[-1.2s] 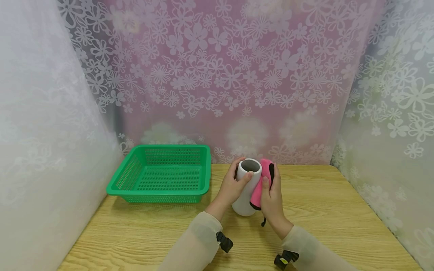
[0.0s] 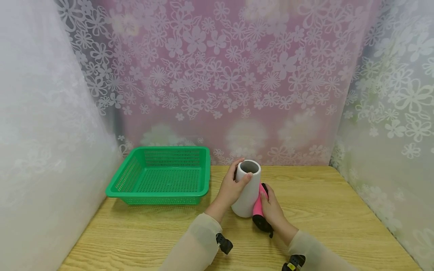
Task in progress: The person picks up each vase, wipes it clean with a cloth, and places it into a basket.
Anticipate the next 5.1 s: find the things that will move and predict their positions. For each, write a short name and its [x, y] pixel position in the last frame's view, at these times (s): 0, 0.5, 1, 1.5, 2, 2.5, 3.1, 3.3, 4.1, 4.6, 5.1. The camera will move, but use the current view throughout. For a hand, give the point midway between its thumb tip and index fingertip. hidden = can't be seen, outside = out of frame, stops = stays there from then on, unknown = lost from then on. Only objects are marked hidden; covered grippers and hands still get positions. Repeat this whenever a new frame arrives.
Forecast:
pink cloth with black trim: [260, 206] [264, 209] [273, 202] [276, 191] [276, 181] [267, 178] [261, 178] [261, 178] [262, 182] [262, 185] [262, 195]
right hand: [269, 187] [266, 189] [274, 182] [280, 170] [281, 159] [274, 161] [268, 166] [269, 167] [272, 170] [272, 170] [270, 178]

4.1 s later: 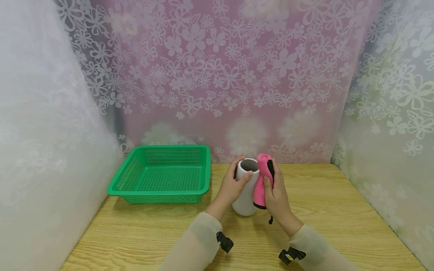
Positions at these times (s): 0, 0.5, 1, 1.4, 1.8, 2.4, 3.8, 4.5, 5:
pink cloth with black trim: [262, 181] [262, 183] [262, 194] [261, 202] [261, 206] [263, 208] [270, 202] [272, 195] [274, 191]
right hand: [272, 168] [272, 168] [270, 176] [269, 182] [268, 186] [267, 187] [272, 182] [277, 174] [280, 170]

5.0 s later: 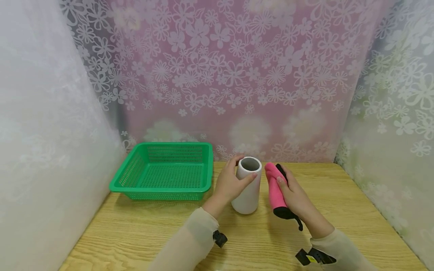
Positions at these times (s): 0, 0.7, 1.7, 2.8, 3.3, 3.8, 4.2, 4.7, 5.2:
pink cloth with black trim: [277, 190] [278, 185] [264, 176] [261, 179] [261, 181] [261, 187] [260, 194] [260, 202] [261, 207]
right hand: [284, 169] [286, 165] [271, 164] [269, 166] [271, 165] [270, 170] [269, 175] [268, 182] [266, 186]

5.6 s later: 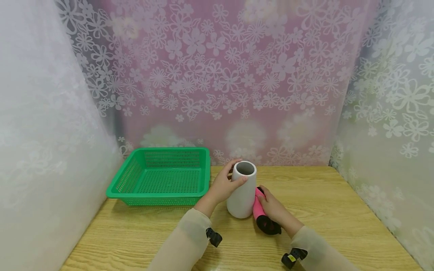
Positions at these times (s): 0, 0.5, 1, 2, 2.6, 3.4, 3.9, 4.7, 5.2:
pink cloth with black trim: [260, 210] [265, 206] [270, 196] [266, 184] [259, 180] [258, 181] [258, 184] [258, 197] [258, 204]
right hand: [264, 189] [267, 186] [273, 175] [272, 165] [265, 168] [267, 168] [268, 168] [264, 177] [263, 184]

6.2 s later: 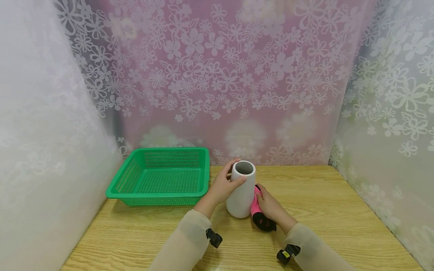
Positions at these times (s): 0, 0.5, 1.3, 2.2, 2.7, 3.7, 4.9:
pink cloth with black trim: [258, 208] [261, 207] [270, 194] [266, 180] [258, 175] [255, 178] [256, 187]
right hand: [261, 187] [263, 187] [272, 172] [271, 160] [266, 159] [264, 165] [265, 170]

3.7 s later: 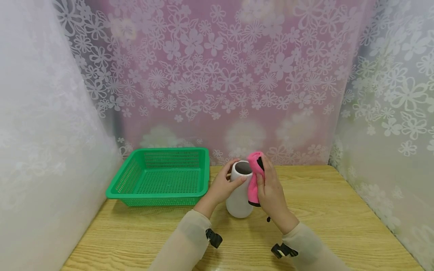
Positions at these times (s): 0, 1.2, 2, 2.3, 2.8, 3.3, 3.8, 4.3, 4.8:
pink cloth with black trim: [255, 178] [256, 187] [256, 201] [256, 205] [257, 209] [258, 209] [261, 207] [264, 203] [266, 199]
right hand: [264, 165] [265, 169] [263, 180] [263, 185] [262, 188] [262, 189] [264, 188] [267, 183] [270, 178]

